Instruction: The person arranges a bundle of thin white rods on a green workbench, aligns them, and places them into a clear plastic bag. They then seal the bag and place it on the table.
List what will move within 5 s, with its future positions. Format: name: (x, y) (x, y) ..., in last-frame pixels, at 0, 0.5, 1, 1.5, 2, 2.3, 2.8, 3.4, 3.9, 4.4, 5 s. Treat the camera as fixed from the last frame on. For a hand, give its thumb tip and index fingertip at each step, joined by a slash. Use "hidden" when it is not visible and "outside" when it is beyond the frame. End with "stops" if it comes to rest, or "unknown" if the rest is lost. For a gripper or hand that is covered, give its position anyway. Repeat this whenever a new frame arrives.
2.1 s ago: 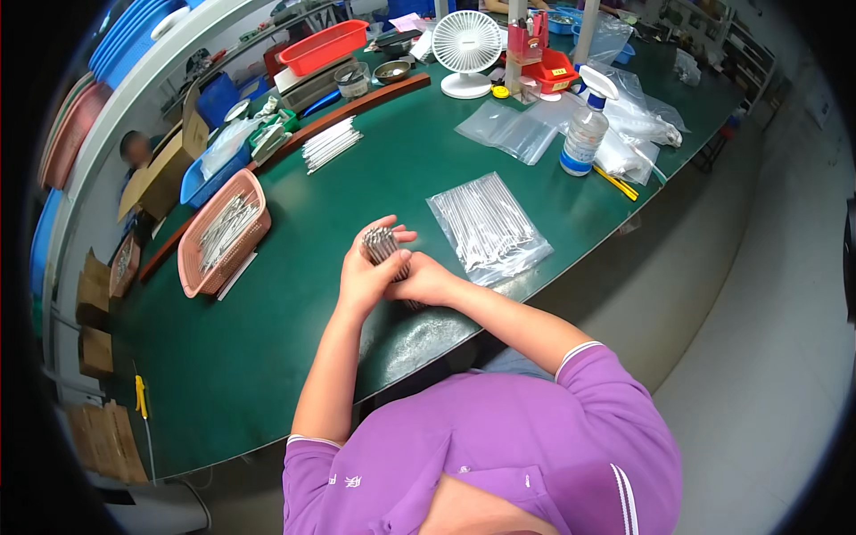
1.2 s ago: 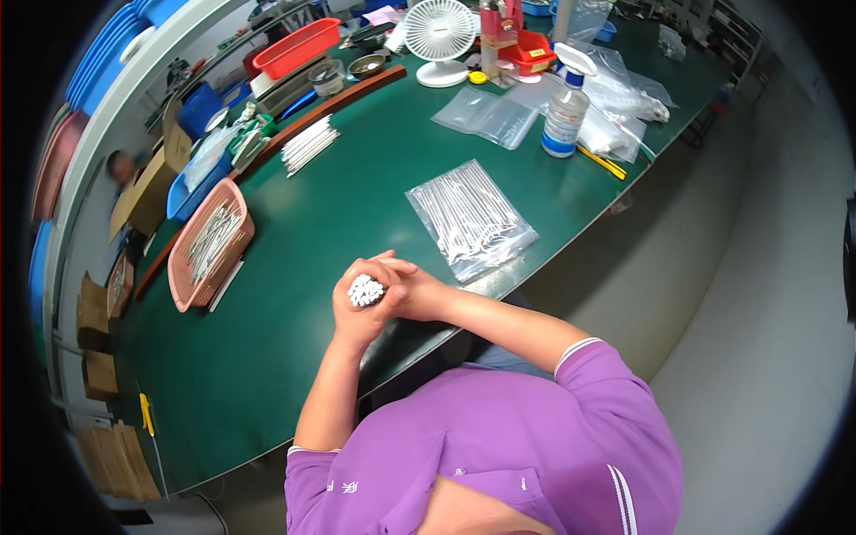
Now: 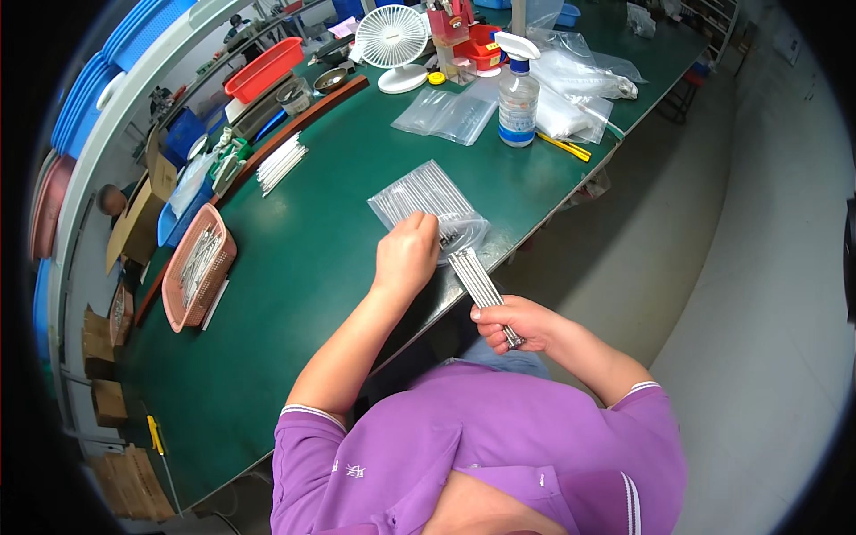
bundle of thin silver-white rods: (486, 297) (437, 214) (441, 225) (441, 215) hidden hidden hidden hidden hidden hidden hidden
clear plastic bag of rods: (431, 214) (415, 198) (420, 202) (424, 204) (431, 202) (440, 195) (439, 202) (437, 201) stops
left hand: (437, 236)/(431, 235) (432, 218)/(427, 209) (450, 238)/(444, 226) (406, 222)/(405, 206) (412, 226)/(414, 210) (437, 204)/(434, 190) (446, 197)/(443, 178) (445, 211)/(446, 192) (440, 207)/(438, 190) (434, 193)/(424, 168) (465, 238)/(460, 201)
right hand: (469, 314)/(484, 315) (436, 225)/(439, 200) (451, 261)/(438, 230) (449, 242)/(440, 213) (432, 239)/(427, 214) (449, 212)/(452, 188) (472, 184)/(473, 183) (475, 186)/(470, 182) (474, 187)/(471, 194) (467, 198)/(465, 199) (475, 209)/(472, 199)

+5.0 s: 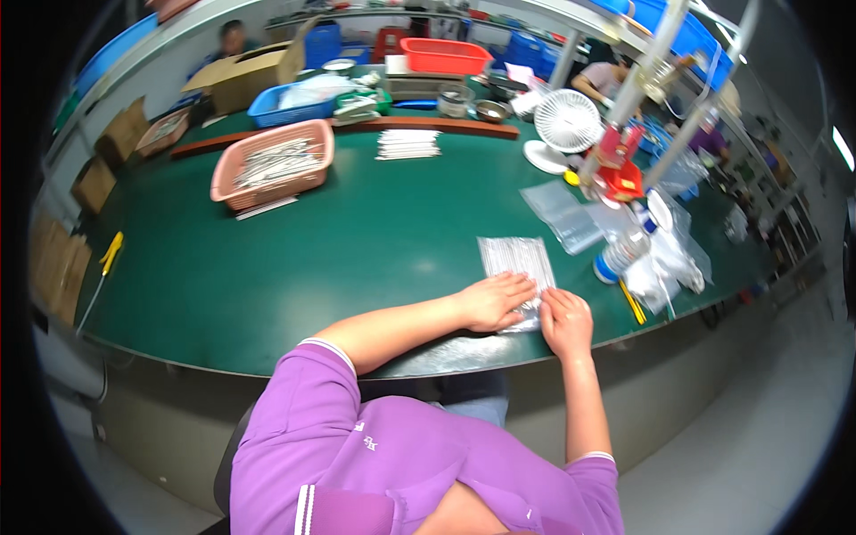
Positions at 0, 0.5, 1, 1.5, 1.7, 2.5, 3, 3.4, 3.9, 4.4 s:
small bundle of thin silver-white rods: hidden hidden (409, 153) (376, 238) (318, 312) (299, 309) (299, 310) (299, 310) (299, 311) (305, 315)
left hand: (518, 321)/(532, 289) (439, 378)/(459, 352) (285, 350)/(279, 336) (292, 346)/(283, 329) (309, 348)/(284, 309) (291, 352)/(261, 305) (280, 344)/(264, 309) stops
right hand: (543, 305)/(545, 295) (516, 279)/(514, 271) (415, 158)/(409, 149) (394, 228)/(375, 226) (331, 293)/(314, 297) (289, 337)/(274, 297) (326, 312)/(316, 307) (321, 312)/(311, 310) (310, 313)/(304, 310) (312, 315)/(300, 312)

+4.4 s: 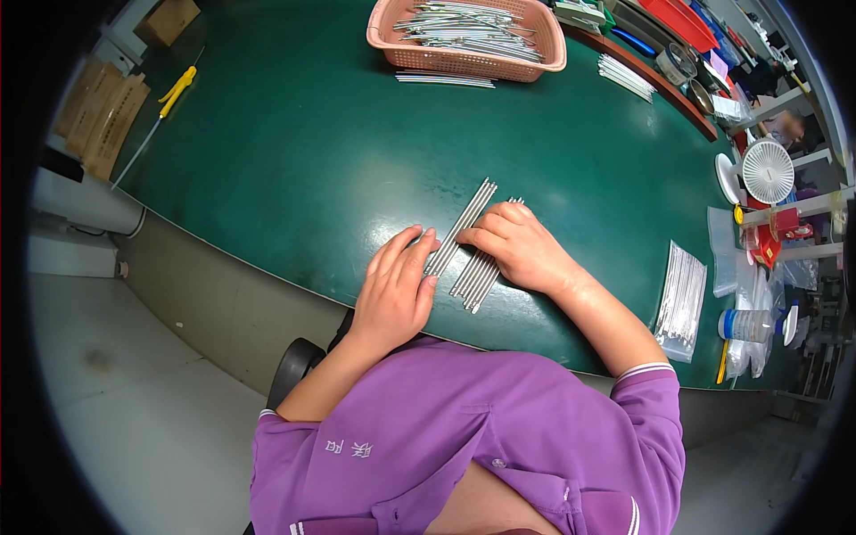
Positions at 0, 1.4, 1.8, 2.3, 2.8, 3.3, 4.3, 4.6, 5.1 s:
small bundle of thin silver-white rods: (475, 246) (589, 290) (588, 294) (581, 288) (562, 271) (551, 258) (551, 276) (557, 277) (555, 287)
left hand: (428, 276)/(430, 230) (510, 348)/(540, 299) (508, 358)/(553, 305) (503, 345)/(548, 304) (470, 305)/(514, 265) (457, 287)/(489, 242) (463, 300)/(487, 264) (465, 297)/(492, 265) (464, 293)/(473, 270)
right hand: (484, 249)/(470, 241) (648, 241)/(603, 200) (600, 226)/(562, 197) (633, 244)/(646, 207) (562, 316)/(562, 277) (509, 296)/(513, 242) (536, 284)/(526, 240) (529, 279)/(522, 248) (509, 271)/(508, 259)

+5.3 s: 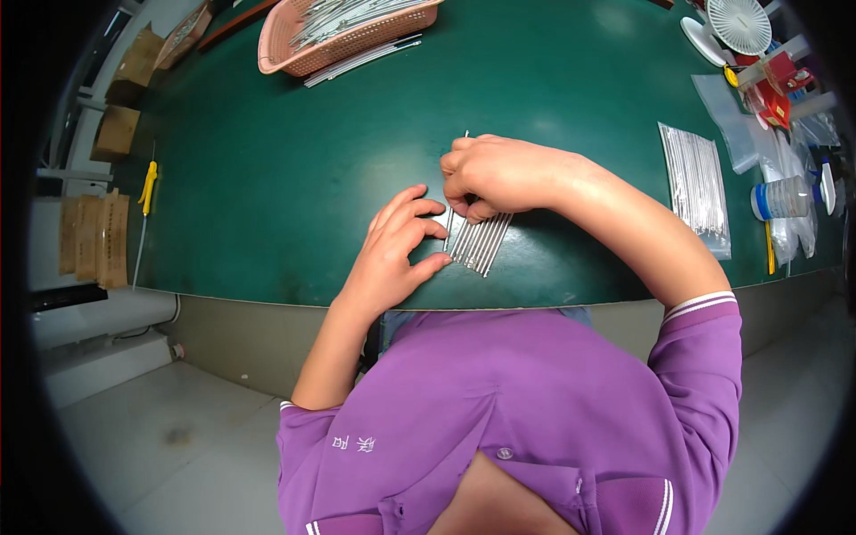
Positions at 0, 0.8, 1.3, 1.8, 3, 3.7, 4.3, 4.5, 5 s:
small bundle of thin silver-white rods: (483, 227) (483, 227) (483, 227) (483, 227) (483, 227) (486, 213) (472, 214) (470, 219) (478, 208)
single thin silver rod: (463, 218) (472, 197) (474, 200) (478, 204) (436, 215) (369, 70) stops
left hand: (442, 260)/(438, 238) (427, 228)/(422, 225) (425, 226)/(421, 227) (418, 225)/(418, 232) (409, 229)/(407, 218) (359, 116)/(348, 97) (447, 245)/(446, 206) (445, 266)/(444, 222) (457, 269)/(451, 227)
right hand: (475, 215)/(471, 207) (461, 212)/(460, 200) (461, 218)/(458, 206) (469, 235)/(456, 225) (437, 226)/(430, 213) (491, 182)/(468, 156) (504, 200)/(466, 177) (502, 182)/(457, 163) (415, 50)/(418, 45)

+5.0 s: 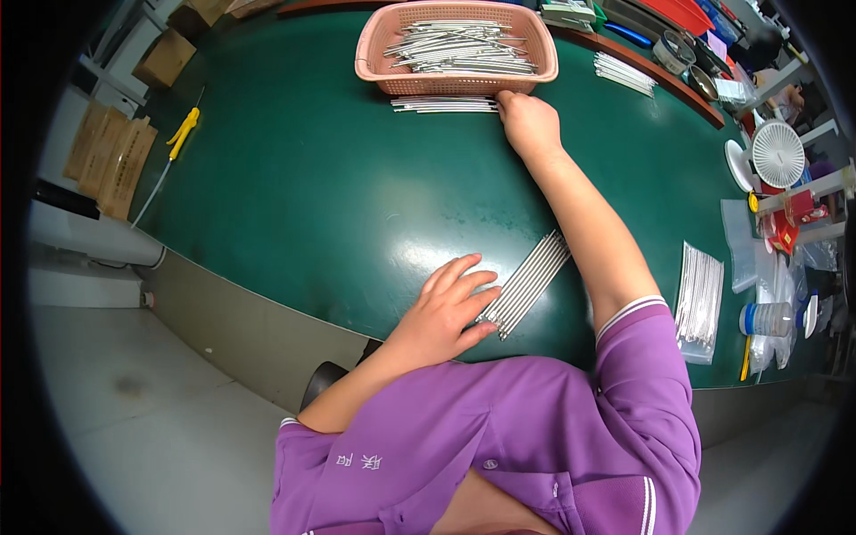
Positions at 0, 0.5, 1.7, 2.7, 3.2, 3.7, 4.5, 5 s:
small bundle of thin silver-white rods: (527, 284) (527, 284) (528, 279) (516, 271) (503, 260) (485, 248) (507, 264) (490, 257)
single thin silver rod: (452, 107) (481, 198) (511, 262) (501, 255) (485, 244) hidden hidden hidden
left hand: (490, 330)/(497, 292) (469, 304)/(473, 280) (493, 361)/(523, 320) (478, 295)/(494, 266) (461, 280)/(474, 251) (441, 262)/(454, 236) (471, 301)/(490, 275) (400, 258)/(424, 218)
right hand: (501, 109)/(503, 105) (523, 181)/(523, 175) (624, 231)/(587, 207) (528, 328)/(524, 288) (482, 343)/(489, 267) (449, 322)/(463, 242) (491, 349)/(501, 272) (482, 317)/(477, 240)

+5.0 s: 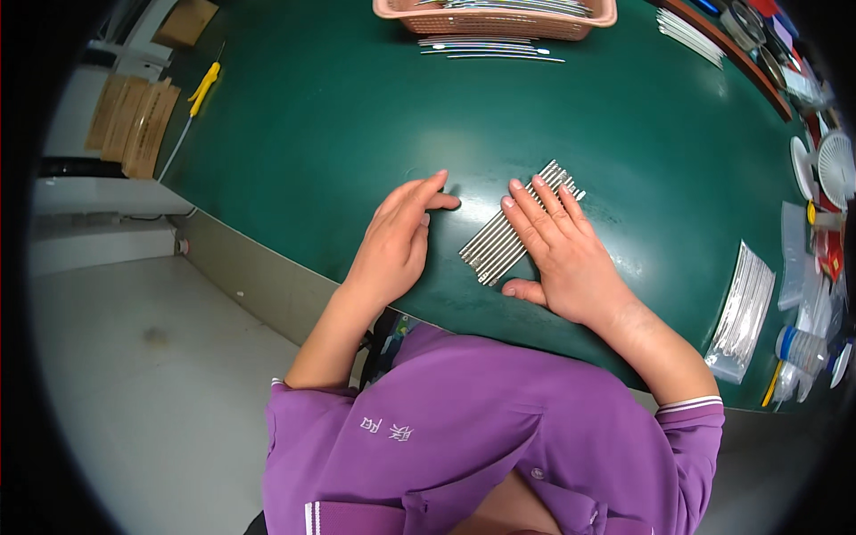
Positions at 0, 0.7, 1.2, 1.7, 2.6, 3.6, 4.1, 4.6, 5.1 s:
small bundle of thin silver-white rods: (522, 223) (503, 206) (512, 219) (526, 222) (569, 283) (556, 258) (663, 300) (682, 281) (683, 272)
left hand: (416, 218)/(445, 173) (418, 215)/(433, 193) (437, 234)/(454, 209) (510, 263)/(497, 210) (527, 300)/(547, 272) (534, 277)/(569, 255) (670, 374)/(679, 326) (708, 329)/(702, 319) (724, 307)/(693, 302)
right hand: (506, 291)/(507, 202) (471, 254)/(474, 164) (493, 279)/(498, 185) (639, 213)/(635, 169) (605, 373)/(634, 325) (541, 259)/(552, 239) (620, 292)/(619, 270) (633, 282)/(635, 279) (627, 280)/(633, 273)

